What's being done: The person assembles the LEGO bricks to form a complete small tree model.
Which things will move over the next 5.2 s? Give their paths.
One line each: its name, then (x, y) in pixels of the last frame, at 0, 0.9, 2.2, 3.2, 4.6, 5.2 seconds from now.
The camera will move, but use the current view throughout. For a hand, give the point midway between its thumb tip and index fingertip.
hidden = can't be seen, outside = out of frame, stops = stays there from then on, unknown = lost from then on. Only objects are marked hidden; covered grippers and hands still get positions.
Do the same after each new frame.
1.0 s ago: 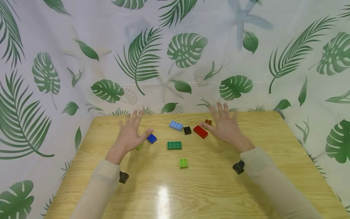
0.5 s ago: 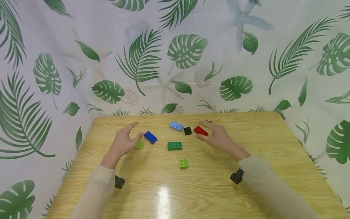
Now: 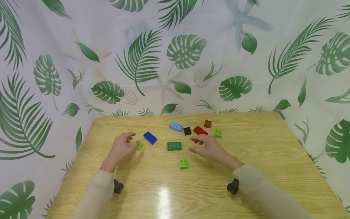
lime green square brick: (139, 146) (138, 145) (165, 148) (181, 158) stops
left hand: (147, 136) (148, 141) (173, 146) (187, 155) stops
right hand: (194, 141) (188, 158) (189, 159) (188, 158) (189, 157) (210, 138)

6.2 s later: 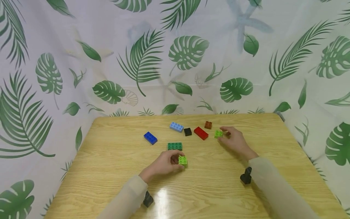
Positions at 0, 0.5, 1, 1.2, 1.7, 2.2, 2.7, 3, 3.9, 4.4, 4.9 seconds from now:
lime green square brick: (219, 134) (219, 134) (213, 135) (209, 136) (198, 141) (189, 151) (184, 156) (183, 158) stops
right hand: (221, 131) (221, 132) (216, 133) (212, 134) (202, 140) (194, 149) (189, 153) (188, 155) stops

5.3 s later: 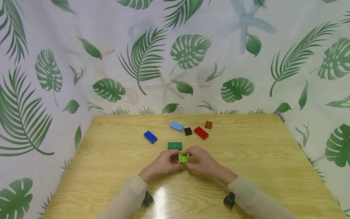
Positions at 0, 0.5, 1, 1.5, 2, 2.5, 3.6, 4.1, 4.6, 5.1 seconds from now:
red rectangular brick: (201, 133) (201, 133) (201, 132) (201, 132) (203, 131) (200, 137) (193, 155) stops
right hand: (188, 156) (199, 135) (203, 130) (204, 129) (205, 128) (202, 134) (194, 151) (192, 153) stops

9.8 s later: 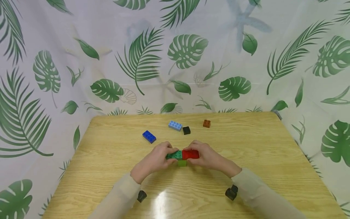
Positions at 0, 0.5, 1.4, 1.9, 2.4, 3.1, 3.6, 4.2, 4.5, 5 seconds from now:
dark blue rectangular brick: (149, 136) (149, 136) (149, 136) (150, 137) (150, 140) (150, 139) (162, 141) (176, 150) (178, 152) (179, 153)
left hand: (183, 151) (183, 151) (162, 134) (157, 134) (158, 136) (159, 138) (172, 140) (186, 148) (187, 150) (188, 150)

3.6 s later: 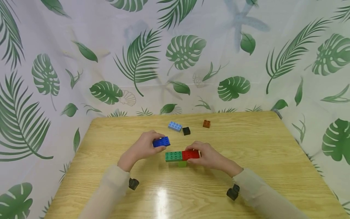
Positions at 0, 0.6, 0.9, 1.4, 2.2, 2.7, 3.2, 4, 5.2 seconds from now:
dark green rectangular brick: (174, 156) (179, 158) hidden hidden hidden hidden hidden (167, 154) (167, 153)
dark blue rectangular brick: (161, 142) (175, 151) (178, 153) stops
left hand: (172, 140) (185, 149) stops
right hand: (191, 152) (191, 152) (191, 152) (191, 152) (191, 152) (191, 152) (191, 152) (194, 139) (193, 128)

